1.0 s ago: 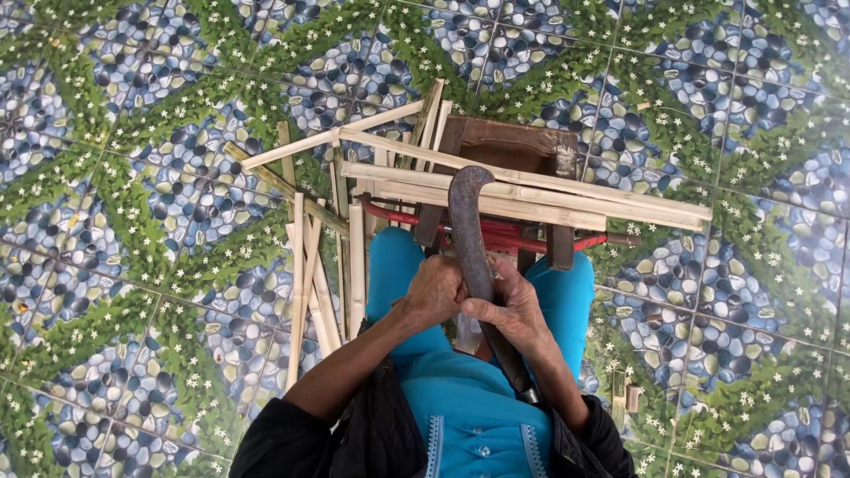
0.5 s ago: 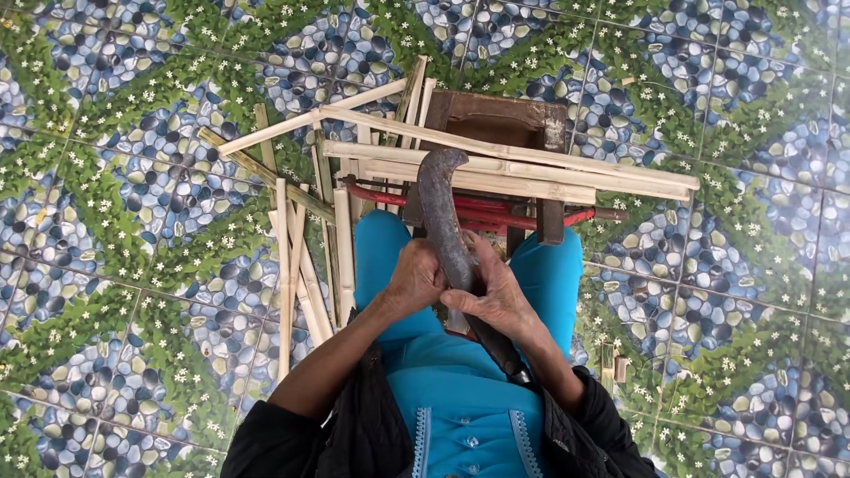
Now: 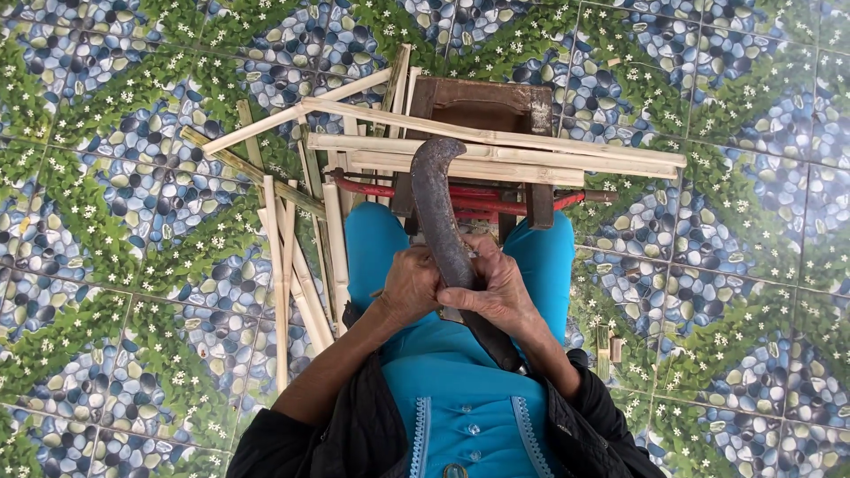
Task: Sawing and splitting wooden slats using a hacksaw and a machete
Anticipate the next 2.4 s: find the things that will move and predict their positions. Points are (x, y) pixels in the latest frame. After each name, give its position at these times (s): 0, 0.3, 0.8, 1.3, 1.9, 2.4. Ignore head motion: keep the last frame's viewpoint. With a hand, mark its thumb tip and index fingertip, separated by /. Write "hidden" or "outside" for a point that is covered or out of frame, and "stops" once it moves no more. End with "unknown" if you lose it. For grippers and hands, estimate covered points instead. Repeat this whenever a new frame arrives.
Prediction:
small wooden slat piece: hidden hidden (478, 245) (472, 261) (477, 256) (476, 255)
left hand: (465, 293)/(425, 284) (446, 260)/(417, 275) (449, 244)/(428, 262) (457, 278)/(442, 284) (465, 276)/(458, 268) (435, 265)/(426, 271)
right hand: (439, 298)/(457, 239) (427, 291)/(450, 222) (441, 289)/(469, 221) (430, 311)/(454, 252) (443, 305)/(464, 244) (445, 299)/(462, 235)

